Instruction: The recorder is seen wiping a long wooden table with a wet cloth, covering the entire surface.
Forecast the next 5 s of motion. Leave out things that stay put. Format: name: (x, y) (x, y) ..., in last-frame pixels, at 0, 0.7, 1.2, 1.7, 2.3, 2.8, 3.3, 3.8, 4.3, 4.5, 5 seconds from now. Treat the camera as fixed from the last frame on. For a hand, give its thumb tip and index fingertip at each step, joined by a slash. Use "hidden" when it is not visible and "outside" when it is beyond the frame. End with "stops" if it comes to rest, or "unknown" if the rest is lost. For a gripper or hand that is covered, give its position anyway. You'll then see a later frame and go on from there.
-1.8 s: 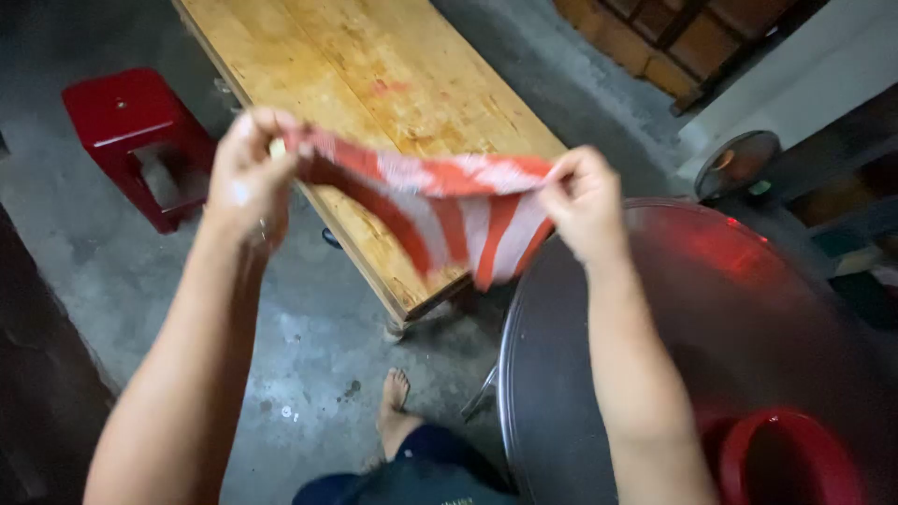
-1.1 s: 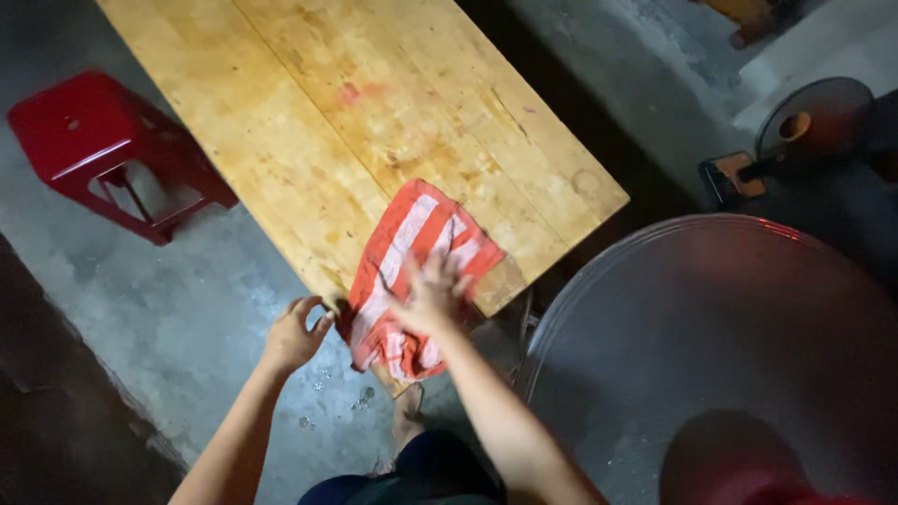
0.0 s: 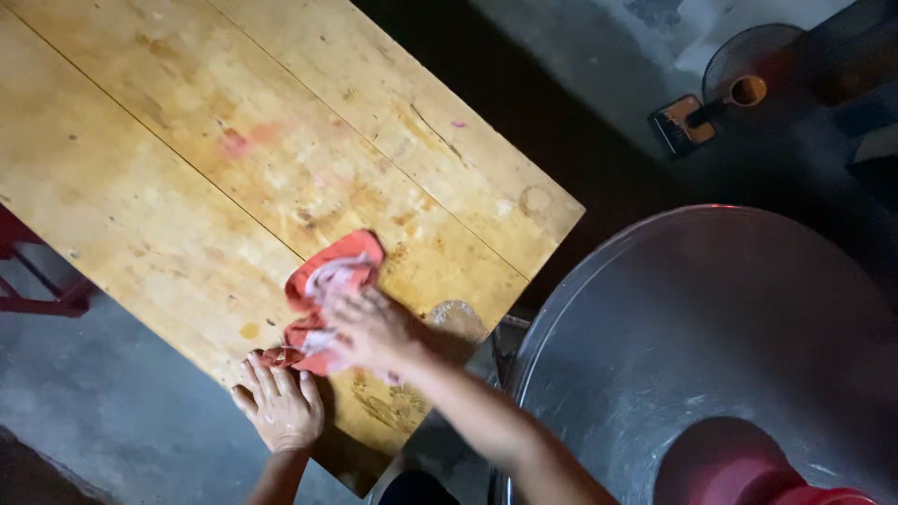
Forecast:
red and white striped cloth: (330, 299) (386, 158) (291, 191) (368, 155) (441, 178) (419, 316) (541, 213) (423, 308) (323, 402) (341, 366) (217, 252)
left hand: (306, 373)/(273, 358) (320, 373)/(275, 352) (324, 372)/(281, 350) (330, 372)/(289, 350) (326, 372)/(282, 350) (324, 372)/(279, 351) (324, 368)/(277, 345) (320, 375)/(275, 351) (306, 415)/(280, 366) (371, 431)/(365, 380) (236, 284)/(219, 248)
right hand: (330, 342)/(322, 309) (330, 201)/(358, 182) (290, 212)/(298, 162) (305, 186)/(344, 153) (436, 199)/(471, 165) (397, 359)/(418, 319) (529, 211)/(569, 200) (376, 352)/(391, 321) (349, 352)/(348, 335) (387, 316)/(394, 303) (392, 315)/(404, 299)

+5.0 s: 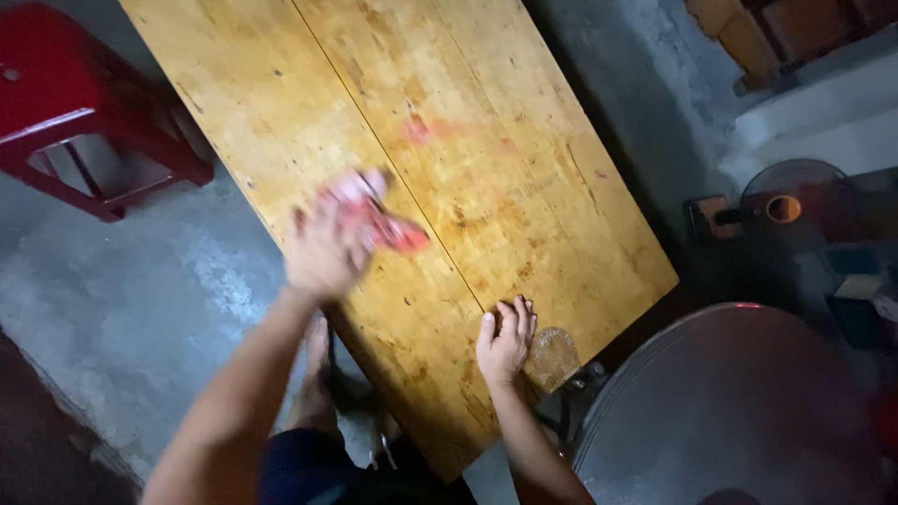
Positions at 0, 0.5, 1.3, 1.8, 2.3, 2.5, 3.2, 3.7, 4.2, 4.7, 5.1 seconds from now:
red and white striped cloth: (361, 213) (408, 246) (294, 79) (498, 176) (295, 116) (375, 215) (385, 410) (563, 298) (520, 343) (514, 323) (631, 266)
left hand: (367, 248)/(364, 210) (426, 302)/(431, 264) (338, 113)/(315, 76) (497, 194)/(504, 177) (317, 164)/(311, 136) (372, 269)/(385, 241) (374, 365)/(361, 323) (395, 387)/(369, 321) (441, 440)/(434, 359) (435, 446)/(426, 354) (428, 452)/(428, 357)
right hand: (489, 316)/(502, 303) (500, 318)/(505, 305) (497, 312)/(501, 304) (499, 316)/(502, 309) (501, 310)/(509, 301) (500, 310)/(509, 301) (387, 433)/(391, 414) (531, 304)/(558, 287) (504, 368)/(520, 348) (482, 350)/(498, 329) (613, 269)/(636, 260)

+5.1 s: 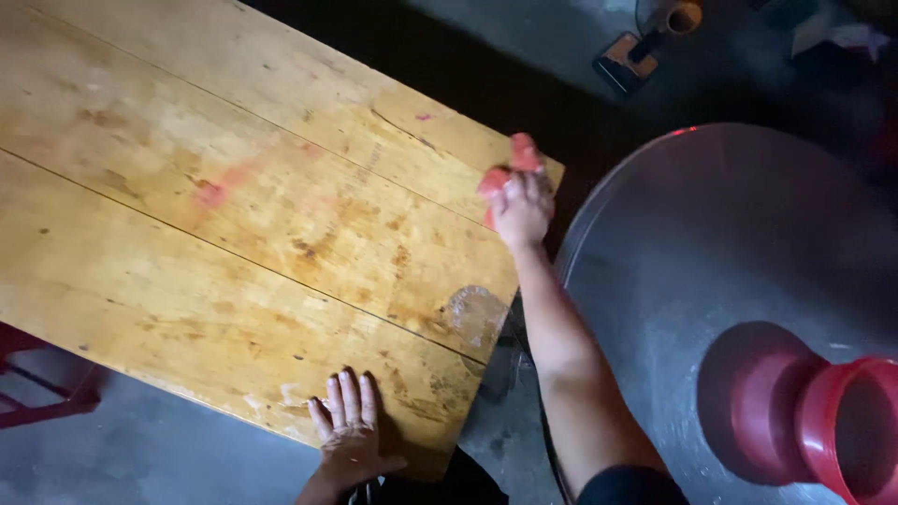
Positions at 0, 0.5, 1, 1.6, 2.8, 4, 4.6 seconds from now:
red and white striped cloth: (512, 180) (323, 258) (493, 173) (419, 313) (416, 213) (270, 213) (382, 103)
left hand: (406, 462)/(363, 377) (401, 468)/(361, 379) (400, 467)/(361, 377) (409, 459)/(377, 369) (207, 346)/(129, 303) (134, 278)/(101, 234) (135, 265)/(114, 227)
right hand: (497, 192)/(514, 170) (329, 294)/(328, 267) (468, 188)/(491, 168) (421, 349)/(425, 316) (397, 229)/(425, 204) (228, 242)/(247, 212) (357, 105)/(393, 89)

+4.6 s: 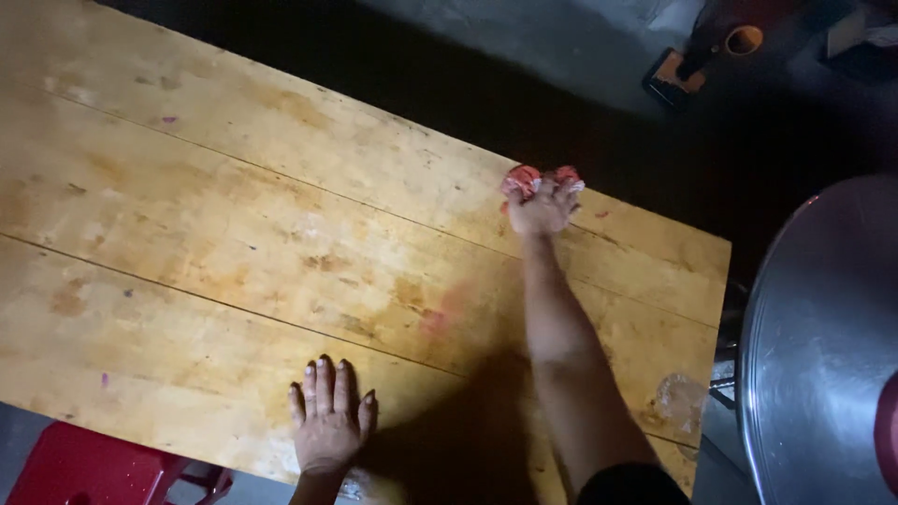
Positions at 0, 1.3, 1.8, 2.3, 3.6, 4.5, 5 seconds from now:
red and white striped cloth: (542, 185) (384, 128) (671, 227) (441, 256) (566, 337) (391, 381) (312, 411)
left hand: (368, 395)/(341, 361) (377, 397)/(349, 362) (368, 392)/(338, 360) (365, 393)/(338, 357) (396, 414)/(383, 365) (300, 462)/(255, 435) (309, 447)/(281, 409)
right hand: (515, 189)/(553, 171) (375, 158)/(380, 127) (654, 230)/(677, 221) (441, 290)/(451, 260) (579, 366)/(606, 350) (416, 413)/(415, 378) (330, 437)/(325, 422)

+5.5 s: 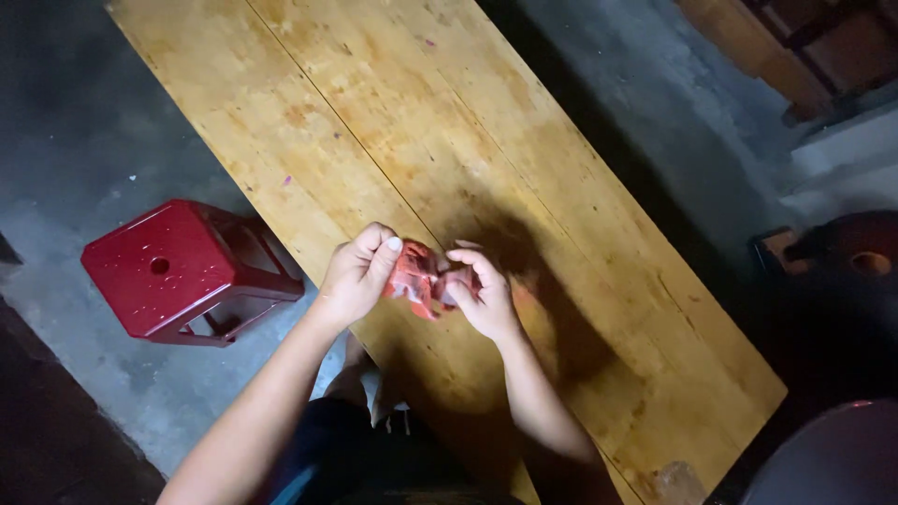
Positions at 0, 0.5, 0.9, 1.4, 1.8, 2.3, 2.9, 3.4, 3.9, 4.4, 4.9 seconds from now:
red and white striped cloth: (420, 278) (414, 201) (404, 253) (351, 228) (290, 156) (343, 237) (258, 182) (331, 279) (262, 192) (285, 254) (194, 132)
left hand: (398, 244)/(397, 256) (343, 161)/(333, 136) (362, 263)/(348, 245) (378, 248)/(366, 220) (314, 180)/(303, 147) (335, 264)/(308, 238) (292, 216)/(250, 201) (338, 290)/(322, 277) (273, 211)/(269, 201) (316, 246)/(318, 254) (205, 110)/(199, 128)
right hand: (451, 280)/(454, 255) (489, 193)/(491, 176) (437, 307)/(440, 301) (463, 247)/(475, 225) (460, 240)/(473, 219) (460, 236)/(473, 214) (468, 230)/(479, 209) (334, 269)/(332, 239) (321, 266)/(320, 233) (324, 269)/(321, 234) (350, 277)/(351, 243)

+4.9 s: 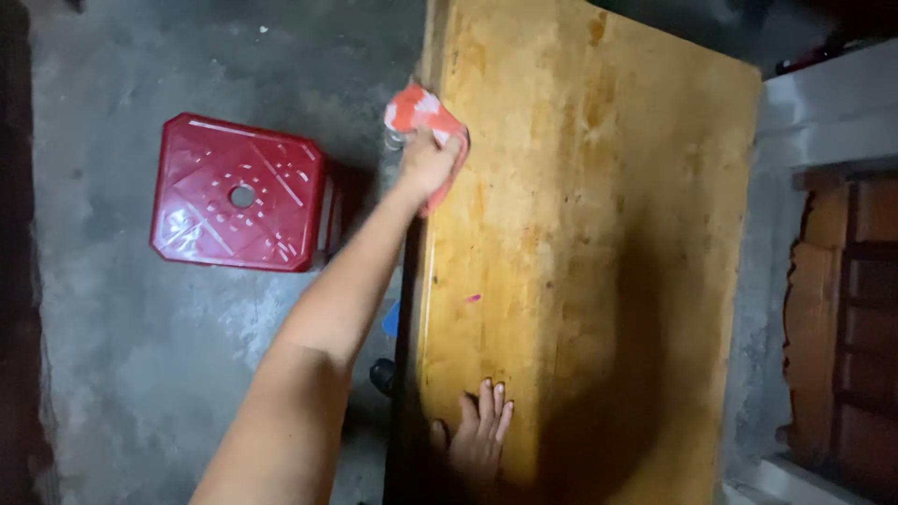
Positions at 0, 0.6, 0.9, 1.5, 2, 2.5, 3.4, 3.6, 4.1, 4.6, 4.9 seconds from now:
red and white striped cloth: (428, 133) (475, 30) (507, 167) (515, 259) (621, 384) (654, 240) (559, 78) (686, 118) (722, 277) (547, 354) (459, 443)
left hand: (459, 134)/(432, 128) (497, 107)/(510, 58) (518, 300)/(531, 255) (459, 304)/(456, 266) (472, 306)/(461, 254) (468, 303)/(458, 250) (471, 305)/(468, 257) (474, 306)/(471, 258) (474, 304)/(465, 251) (477, 286)/(469, 236) (473, 340)/(480, 299)
right hand: (437, 416)/(468, 391) (441, 405)/(445, 387) (445, 406)/(465, 387) (494, 300)/(500, 268) (557, 337)/(555, 334) (601, 256)/(623, 245) (533, 115)/(545, 88) (654, 123)/(659, 129) (676, 266)/(704, 267) (450, 391)/(489, 368) outside/(431, 504)

